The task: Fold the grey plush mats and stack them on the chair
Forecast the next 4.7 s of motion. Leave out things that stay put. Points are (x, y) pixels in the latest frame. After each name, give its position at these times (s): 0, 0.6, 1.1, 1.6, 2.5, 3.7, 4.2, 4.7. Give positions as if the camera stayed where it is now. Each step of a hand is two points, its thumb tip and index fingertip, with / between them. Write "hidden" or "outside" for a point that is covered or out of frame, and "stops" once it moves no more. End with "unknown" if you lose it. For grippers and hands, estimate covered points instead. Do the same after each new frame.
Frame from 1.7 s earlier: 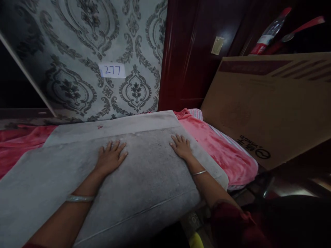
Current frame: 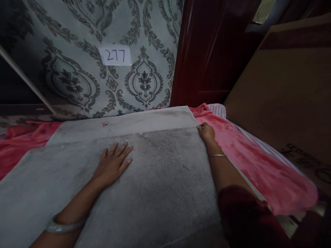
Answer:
grey plush mat with white label: (123, 185) (122, 181) (122, 181) (122, 181) (122, 181) (114, 187) (114, 185) (112, 190)
left hand: (129, 160)/(131, 148) (111, 155)/(106, 146) (41, 165)/(38, 157) (66, 180)/(71, 166) outside outside outside outside
right hand: (199, 127)/(200, 127) (180, 135)/(179, 129) (182, 135)/(181, 130) (175, 155)/(173, 145) (212, 209)/(208, 189) (169, 241)/(156, 235) (168, 243)/(155, 230) outside

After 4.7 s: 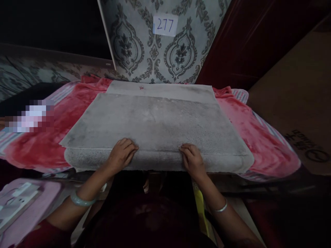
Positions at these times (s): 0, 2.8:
left hand: (135, 150)/(137, 152) (110, 117)/(109, 113)
right hand: (184, 153)/(178, 152) (215, 131)/(217, 127)

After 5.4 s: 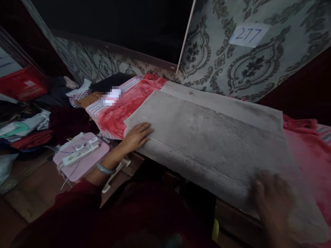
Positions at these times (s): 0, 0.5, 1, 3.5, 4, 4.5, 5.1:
grey plush mat with white label: (199, 131) (199, 131) (199, 131) hidden (208, 132) (230, 142) (229, 140)
right hand: (257, 185)/(262, 171) (215, 168)/(214, 159) (216, 168)/(215, 160) (247, 182)/(258, 171) (248, 180)/(251, 171) (251, 179)/(250, 170) (219, 123)/(219, 117)

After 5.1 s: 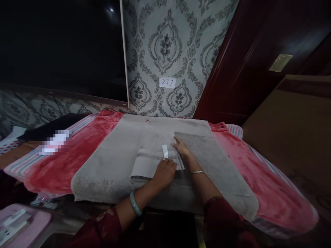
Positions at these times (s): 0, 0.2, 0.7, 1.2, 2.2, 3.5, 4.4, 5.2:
grey plush mat with white label: (182, 156) (184, 156) (183, 156) (183, 156) (181, 155) (159, 143) (148, 151) (148, 148)
left hand: (173, 169)/(176, 169) (178, 172)/(180, 172) (142, 157)/(139, 150) (145, 159)/(138, 149) (146, 163)/(139, 151) (117, 156)/(124, 148) (99, 162)/(101, 156) (134, 169)/(140, 166)
right hand: (173, 143)/(172, 138) (177, 146)/(174, 138) (177, 148)/(176, 142) (179, 146)/(178, 139) (170, 138)/(167, 129) unknown

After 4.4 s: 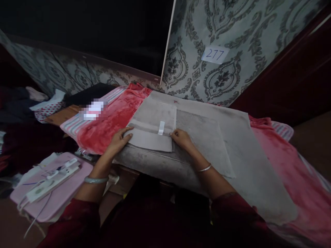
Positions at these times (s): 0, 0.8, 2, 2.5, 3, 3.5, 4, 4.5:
left hand: (132, 134)/(132, 128) (164, 146)/(169, 145) (162, 136)/(167, 135) (169, 123)/(173, 117) (173, 113)/(176, 109) (170, 116)/(173, 109) (161, 148)/(171, 139) (160, 148)/(170, 139)
right hand: (170, 134)/(172, 137) (172, 144)/(171, 137) (172, 142)/(168, 138) (158, 149)/(154, 136) (159, 148)/(155, 135) (161, 148)/(157, 136) (159, 120)/(155, 113) (164, 112)/(163, 106)

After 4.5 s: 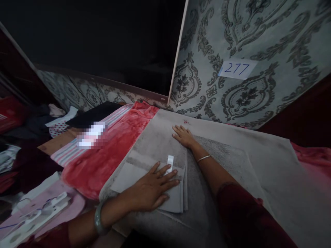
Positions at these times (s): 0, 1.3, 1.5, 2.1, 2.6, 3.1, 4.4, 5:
grey plush mat with white label: (189, 165) (189, 165) (189, 165) (189, 165) (189, 165) (189, 165) (181, 157) (182, 156)
left hand: (167, 197)/(181, 182) (156, 220)/(166, 192) (152, 210)/(161, 190) (143, 198)/(150, 178) (144, 194)/(150, 176) (180, 215)/(183, 191) (182, 213)/(188, 197) (183, 213)/(187, 195)
right hand: (173, 134)/(172, 127) (155, 127)/(155, 121) (143, 141)/(140, 132) (147, 127)/(145, 123) (158, 132)/(157, 124) (173, 152)/(169, 142) (267, 192)/(268, 179) (260, 201)/(260, 188)

